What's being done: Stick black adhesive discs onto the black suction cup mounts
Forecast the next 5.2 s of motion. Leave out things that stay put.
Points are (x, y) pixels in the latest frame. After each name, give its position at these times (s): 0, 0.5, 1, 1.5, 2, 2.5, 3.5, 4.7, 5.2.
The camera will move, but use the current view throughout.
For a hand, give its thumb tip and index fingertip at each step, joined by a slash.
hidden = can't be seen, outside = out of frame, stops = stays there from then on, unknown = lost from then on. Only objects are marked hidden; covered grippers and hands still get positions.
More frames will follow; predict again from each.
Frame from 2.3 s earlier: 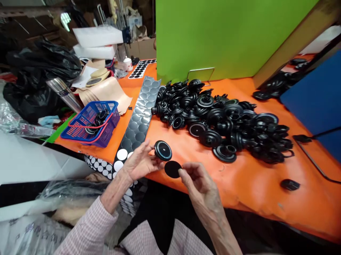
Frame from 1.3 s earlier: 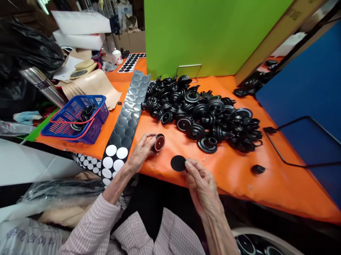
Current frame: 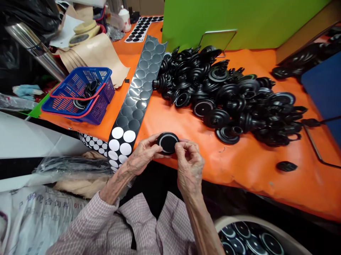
black suction cup mount: (168, 143) (164, 143) (138, 124) (94, 82) stops
black adhesive disc: (168, 143) (164, 144) (138, 124) (94, 81) stops
long strip of black adhesive discs: (135, 103) (135, 103) (135, 103) (130, 110) (133, 106) stops
black suction cup mount: (229, 134) (229, 134) (229, 134) (229, 134) (229, 134) (229, 134) (186, 130) (170, 142) (167, 142)
black adhesive disc: hidden hidden hidden hidden (135, 127) (141, 135) (206, 159) (170, 143) (167, 142)
left hand: (167, 147)/(172, 134) (164, 143)/(166, 134) (122, 112)/(128, 105) (116, 131)/(112, 125) (120, 126)/(122, 126) (145, 130)/(140, 135) (195, 123)/(189, 123) (170, 147)/(176, 134) (169, 141)/(173, 134)
right hand: (178, 143)/(175, 147) (172, 144)/(171, 147) (126, 116)/(134, 122) (128, 128)/(128, 125) (123, 123)/(124, 122) (145, 139)/(142, 132) (232, 165)/(225, 160) (181, 142)/(178, 146) (178, 142)/(177, 145)

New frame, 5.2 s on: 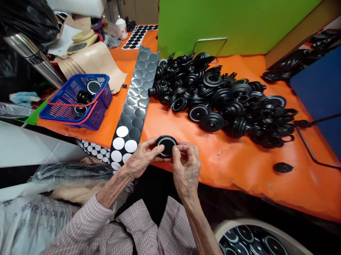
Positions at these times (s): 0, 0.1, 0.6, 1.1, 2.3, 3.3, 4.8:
long strip of black adhesive discs: (134, 110) (134, 110) (134, 110) (131, 114) (125, 114) (123, 120) (123, 120)
black suction cup mount: (166, 147) (166, 147) (153, 140) (80, 86) stops
black adhesive disc: (166, 147) (166, 147) (154, 140) (80, 85) stops
black suction cup mount: (179, 104) (179, 104) (179, 104) (179, 104) (179, 104) (161, 127) (160, 148)
black adhesive disc: hidden hidden hidden hidden (143, 139) (178, 143) (161, 148)
left hand: (168, 146)/(171, 139) (167, 146)/(170, 139) (142, 133)/(149, 127) (113, 129)/(110, 125) (149, 131)/(142, 134) (164, 124)/(162, 120) (158, 154)/(162, 139)
right hand: (176, 147)/(175, 150) (175, 147)/(174, 150) (148, 136)/(153, 141) (126, 121)/(127, 120) (146, 146)/(146, 138) (191, 145)/(188, 145) (168, 147)/(166, 151)

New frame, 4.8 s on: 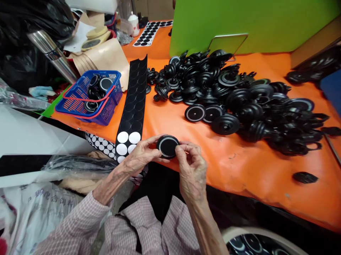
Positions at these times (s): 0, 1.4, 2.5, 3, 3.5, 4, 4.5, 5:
black suction cup mount: (168, 147) (92, 84) stops
black adhesive disc: (168, 147) (92, 82) stops
black suction cup mount: hidden hidden (157, 85) (163, 86) (171, 132) (164, 142) (154, 139) (164, 146)
black adhesive disc: hidden (129, 126) (138, 132) (175, 128) (179, 116) (186, 128) (194, 141) (183, 155)
black suction cup mount: hidden hidden hidden hidden (177, 138) (183, 129) stops
left hand: (168, 152)/(172, 137) (122, 134)/(116, 129) (142, 129)/(138, 133) (170, 92)/(161, 86) (168, 134)/(172, 125) (158, 142)/(159, 126) (159, 143)/(160, 132) (165, 148)/(164, 137)
right hand: (178, 146)/(175, 150) (132, 127)/(132, 125) (144, 139)/(142, 134) (183, 131)/(181, 135) (168, 135)/(178, 122) (172, 126)/(181, 120) (204, 140)/(202, 140) (192, 154)/(191, 158)

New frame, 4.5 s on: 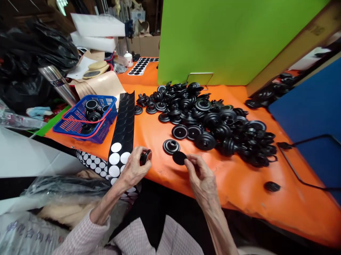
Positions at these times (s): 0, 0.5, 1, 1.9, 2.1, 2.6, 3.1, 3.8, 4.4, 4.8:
long strip of black adhesive discs: (123, 136) (123, 136) (123, 136) (123, 136) (123, 136) (123, 136) (124, 143) (124, 140) stops
black suction cup mount: (145, 157) (153, 164) (153, 167) (151, 166) (148, 166) (101, 135) hidden hidden hidden hidden
black adhesive disc: (180, 158) (170, 171) (156, 167) (153, 166) (150, 167) (110, 136) hidden hidden hidden hidden
black adhesive disc: hidden hidden hidden hidden hidden hidden (128, 148) (131, 147) (145, 154) (192, 163)
left hand: (150, 160)/(151, 150) (154, 165)/(154, 155) (154, 172)/(157, 156) (152, 167)/(153, 158) (149, 166)/(149, 157) (109, 132)/(110, 122) (120, 153)/(115, 148) (124, 149)/(125, 145) (148, 154)/(145, 154) (178, 146)/(177, 141)
right hand: (187, 157)/(187, 157) (176, 170)/(177, 174) (164, 165)/(163, 172) (161, 166)/(160, 171) (158, 166)/(156, 171) (113, 131)/(121, 137) (130, 157)/(130, 150) (131, 147)/(131, 148) (151, 163)/(151, 159) (200, 167)/(197, 169)

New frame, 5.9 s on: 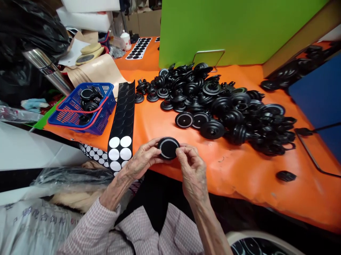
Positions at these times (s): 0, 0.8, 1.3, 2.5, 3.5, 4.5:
black suction cup mount: (168, 148) (162, 149) (124, 123) hidden hidden hidden
black adhesive disc: (169, 148) (161, 149) (117, 122) hidden hidden hidden
black suction cup mount: (167, 106) (167, 106) (167, 106) (167, 106) (166, 106) (164, 153)
black adhesive disc: hidden hidden hidden (126, 122) (179, 150) (164, 153)
left hand: (164, 151)/(170, 139) (161, 148)/(161, 141) (114, 115)/(117, 110) (115, 134)/(114, 134) (171, 101)/(167, 100) (162, 158)/(165, 142)
right hand: (179, 149)/(176, 153) (170, 150)/(168, 154) (119, 115)/(127, 122) (130, 123)/(126, 129) (187, 152)/(181, 153) (174, 152)/(172, 156)

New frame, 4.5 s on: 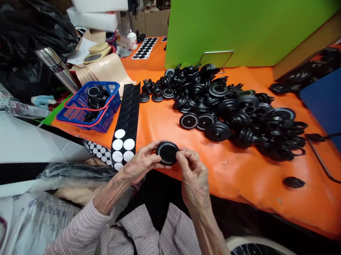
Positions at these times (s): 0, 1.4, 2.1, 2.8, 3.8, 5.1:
long strip of black adhesive discs: (125, 132) (125, 132) (121, 133) (127, 131) (124, 111) (124, 111)
black suction cup mount: (167, 153) (160, 150) hidden hidden hidden hidden
black adhesive disc: (168, 153) (159, 150) hidden hidden hidden hidden
black adhesive disc: hidden hidden hidden (135, 135) (152, 115) (179, 161)
left hand: (166, 157)/(169, 142) (159, 150)/(158, 143) (111, 129)/(109, 126) (127, 134)/(129, 129) (154, 113)/(149, 118) (166, 153)/(167, 144)
right hand: (179, 152)/(176, 156) (167, 152)/(168, 152) (121, 116)/(121, 115) (137, 132)/(136, 134) (154, 116)/(156, 116) (188, 158)/(188, 161)

